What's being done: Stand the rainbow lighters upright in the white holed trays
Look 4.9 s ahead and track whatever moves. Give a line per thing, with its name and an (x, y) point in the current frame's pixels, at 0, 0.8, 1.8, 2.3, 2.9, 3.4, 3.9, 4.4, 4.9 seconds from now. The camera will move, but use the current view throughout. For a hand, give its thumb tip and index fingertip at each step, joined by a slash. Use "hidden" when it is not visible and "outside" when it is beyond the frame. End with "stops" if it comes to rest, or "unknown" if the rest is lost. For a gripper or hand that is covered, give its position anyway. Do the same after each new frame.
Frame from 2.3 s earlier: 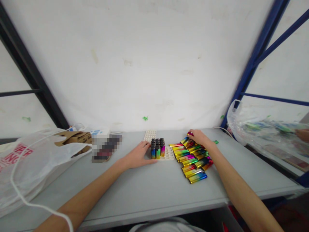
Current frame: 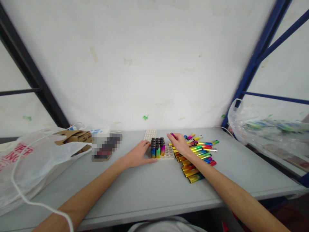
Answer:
magenta and gold lighter: (174, 137) (168, 144) (163, 143) (163, 142) (163, 142) (163, 142) hidden hidden hidden
red and gold lighter: hidden hidden hidden hidden (183, 138) (176, 135) stops
right hand: (167, 134)/(174, 141) (164, 139)/(168, 144) (163, 146)/(162, 142) (179, 132)/(177, 128) (179, 142)/(176, 141) (175, 135)/(176, 133) (173, 129)/(172, 130) (169, 131)/(175, 140) (169, 132)/(175, 140)

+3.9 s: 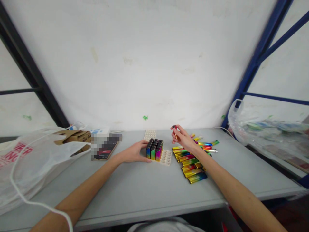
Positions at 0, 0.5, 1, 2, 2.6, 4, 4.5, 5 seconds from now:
red and gold lighter: (176, 133) (175, 135) (175, 135) (166, 144) (165, 146) stops
silver and gold lighter: hidden hidden hidden hidden (184, 139) hidden (173, 136) (172, 135)
left hand: (152, 162)/(154, 149) (156, 163)/(155, 145) stops
right hand: (173, 129)/(172, 131) (168, 132)/(174, 140) (169, 132)/(175, 140) (164, 144)/(167, 148) (177, 140)/(177, 142) unknown

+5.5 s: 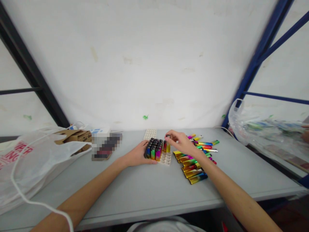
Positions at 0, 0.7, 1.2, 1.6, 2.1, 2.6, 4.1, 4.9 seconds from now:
right hand: (165, 138)/(165, 140) (163, 146)/(163, 143) (169, 136)/(167, 134) (178, 132)/(174, 129) (180, 134)/(174, 131) (178, 135)/(174, 134) (177, 133)/(176, 132) (181, 135)/(184, 131)

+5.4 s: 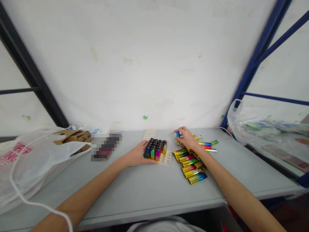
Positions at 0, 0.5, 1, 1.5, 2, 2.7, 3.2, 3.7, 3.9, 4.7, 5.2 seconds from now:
blue and gold lighter: (178, 137) (177, 135) (176, 136) (174, 138) (172, 137) (165, 150) stops
red and gold lighter: hidden hidden hidden hidden hidden hidden hidden hidden hidden (186, 139) (180, 134)
right hand: (176, 139)/(174, 132) (171, 131)/(171, 131) (173, 128)/(177, 139) (172, 132)/(176, 141) (171, 129)/(167, 138) (161, 145)/(164, 145) (160, 147)/(166, 147) (161, 145)/(163, 143) (173, 134)/(173, 137) (182, 144)/(183, 143) (179, 136)/(182, 142)

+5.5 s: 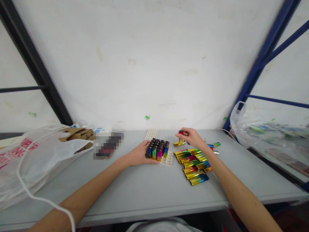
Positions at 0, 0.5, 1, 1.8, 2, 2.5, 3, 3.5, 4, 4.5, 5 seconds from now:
red and gold lighter: (181, 137) (177, 138) (176, 139) (171, 141) (171, 149) (166, 153) stops
silver and gold lighter: (178, 144) (178, 144) (178, 144) (178, 144) (178, 144) (178, 144) (178, 144) (178, 141) (183, 136) stops
right hand: (176, 134)/(180, 138) (175, 128)/(178, 141) (173, 134)/(177, 142) (170, 134)/(167, 139) (163, 143)/(167, 145) (160, 150)/(167, 148) (170, 136)/(172, 138) (178, 143)/(177, 142) (178, 126)/(179, 135) (177, 127)/(180, 138) (177, 130)/(180, 139)

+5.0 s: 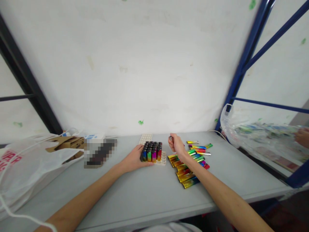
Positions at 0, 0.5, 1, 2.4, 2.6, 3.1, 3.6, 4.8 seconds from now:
silver and gold lighter: (171, 139) (166, 143) (160, 156) (156, 159) stops
silver and gold lighter: (192, 142) (192, 142) (192, 142) (190, 141) (184, 132) (170, 141) (167, 140) (165, 149)
right hand: (170, 133)/(173, 143) (164, 135)/(160, 138) (158, 152)/(161, 149) (189, 143)/(187, 143) (182, 132)/(181, 132) (167, 136)/(168, 142) (162, 137)/(169, 147) (162, 146)/(168, 152)

